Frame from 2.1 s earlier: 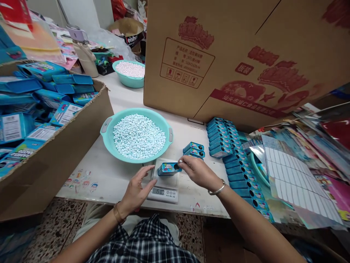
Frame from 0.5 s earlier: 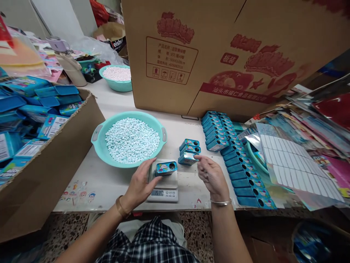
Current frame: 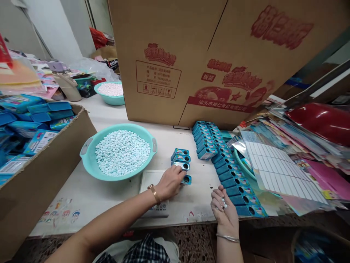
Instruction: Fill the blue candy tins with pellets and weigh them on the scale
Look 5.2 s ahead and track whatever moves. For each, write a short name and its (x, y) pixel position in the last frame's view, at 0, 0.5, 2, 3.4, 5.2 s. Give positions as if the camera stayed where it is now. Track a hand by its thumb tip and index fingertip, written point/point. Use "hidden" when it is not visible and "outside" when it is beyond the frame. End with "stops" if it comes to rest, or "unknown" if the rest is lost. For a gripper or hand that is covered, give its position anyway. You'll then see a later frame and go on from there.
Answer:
blue candy tin: hidden hidden outside (62, 178) (113, 139)
blue candy tin: hidden hidden outside (60, 203) (109, 145)
left hand: (180, 182)/(187, 174) (96, 187)/(75, 161) outside (62, 204)/(70, 181) (113, 151)/(105, 136)

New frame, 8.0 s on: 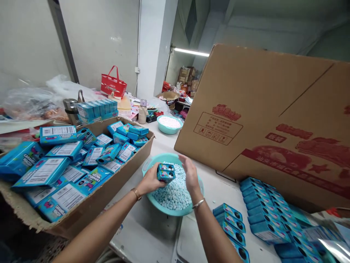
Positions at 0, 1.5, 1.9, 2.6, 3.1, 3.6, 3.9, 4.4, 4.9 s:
blue candy tin: (166, 168) (168, 168) (166, 165) (172, 165) (209, 235) (206, 242) stops
blue candy tin: (166, 176) (167, 175) (164, 173) (170, 174) (207, 245) (192, 253) (156, 241) (146, 222) (147, 221)
left hand: (165, 184)/(164, 167) (165, 179)/(167, 163) (163, 176)/(164, 160) (178, 178)/(171, 165) (209, 223)/(207, 220) (195, 232)/(192, 221) (162, 248)/(161, 231) (153, 229)/(147, 211) (175, 252)/(175, 226)
right hand: (184, 160)/(177, 158) (187, 154)/(184, 154) (186, 156)/(183, 157) (192, 161)/(189, 158) (216, 204)/(216, 199) (249, 208)/(244, 206) (242, 211)/(241, 213) (276, 209)/(270, 209) (248, 229)/(249, 226)

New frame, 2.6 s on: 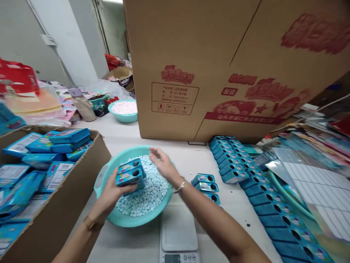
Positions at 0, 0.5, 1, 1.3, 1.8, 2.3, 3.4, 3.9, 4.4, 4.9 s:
blue candy tin: (131, 167) (187, 223) (187, 230) (187, 230) (187, 230) (187, 230) (188, 223) stops
blue candy tin: (130, 179) (188, 237) (177, 251) outside (117, 250) stops
left hand: (139, 182)/(131, 166) (184, 215)/(183, 208) (173, 229)/(170, 214) outside/(135, 253) (125, 255)/(117, 234) outside/(145, 245) (193, 232)/(189, 214) (193, 228)/(193, 212) stops
right hand: (151, 153)/(150, 149) (193, 177)/(193, 172) (220, 166)/(216, 166) (215, 171)/(214, 173) (238, 166)/(235, 168) (219, 202)/(220, 198) (198, 175)/(199, 181) (209, 190)/(206, 197) (207, 195)/(205, 204) (205, 197)/(203, 205)

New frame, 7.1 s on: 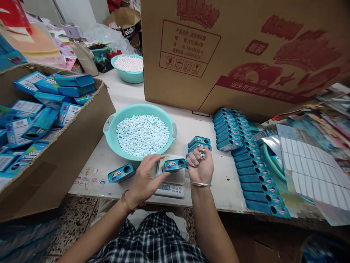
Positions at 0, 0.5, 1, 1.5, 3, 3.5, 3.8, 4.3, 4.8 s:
blue candy tin: (174, 165) (176, 165) (176, 164) (176, 164) (175, 165) (173, 166) (174, 166) (177, 165) (201, 177)
left hand: (167, 171)/(166, 157) (179, 171)/(180, 156) (139, 158)/(134, 146) (168, 172)/(170, 159) (172, 172)/(174, 157) (171, 172)/(173, 157) (171, 172)/(173, 158) (167, 166)/(167, 153) (195, 179)/(203, 173)
right hand: (206, 143)/(202, 150) (200, 142)/(196, 150) (242, 158)/(242, 164) (218, 151)/(211, 157) (185, 162)/(190, 164) (191, 161)/(187, 162) (191, 160)/(185, 156) (235, 170)/(237, 173) (241, 175)/(243, 177)

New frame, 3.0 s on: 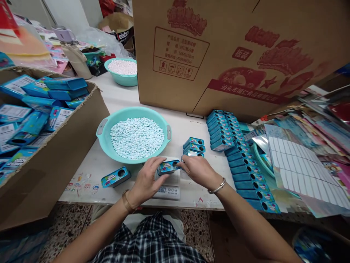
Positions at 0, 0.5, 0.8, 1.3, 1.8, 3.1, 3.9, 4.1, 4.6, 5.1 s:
blue candy tin: (169, 167) (168, 168) (168, 168) (171, 166) (195, 178) (186, 173) stops
blue candy tin: (116, 177) (116, 177) (116, 177) (116, 177) (116, 177) (172, 166) (167, 165) (167, 165) (171, 165) (172, 164)
left hand: (167, 174)/(168, 159) (166, 174)/(167, 159) (166, 174)/(167, 160) (161, 168)/(161, 156) (190, 180)/(197, 174) (178, 171)/(181, 163) (137, 175)/(135, 165) (145, 174)/(144, 162) (173, 171)/(176, 156) (173, 168)/(176, 159)
right hand: (179, 163)/(184, 165) (185, 163)/(182, 163) (185, 162)/(180, 157) (227, 169)/(229, 173) (233, 174)/(235, 176) (212, 154)/(208, 161) (200, 150)/(200, 151) (197, 150)/(198, 150) (190, 147)/(189, 148) (186, 149)/(184, 148)

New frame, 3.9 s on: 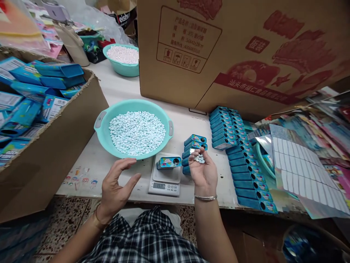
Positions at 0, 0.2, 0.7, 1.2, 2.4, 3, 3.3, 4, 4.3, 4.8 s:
left hand: (137, 173)/(136, 162) (146, 172)/(144, 160) (175, 169)/(178, 154) (175, 166)/(178, 157) (123, 177)/(121, 168) (172, 172)/(174, 153) (178, 167)/(181, 156) (175, 170)/(175, 151) (168, 167)/(167, 150) (164, 170)/(165, 155)
right hand: (203, 149)/(203, 150) (201, 148)/(201, 149) (195, 145)/(193, 146) (189, 148)/(187, 146) (139, 142)/(141, 140) (188, 128)/(189, 130) (197, 142)/(193, 146) (206, 141)/(203, 145) (206, 140)/(201, 144) (197, 148)/(191, 150)

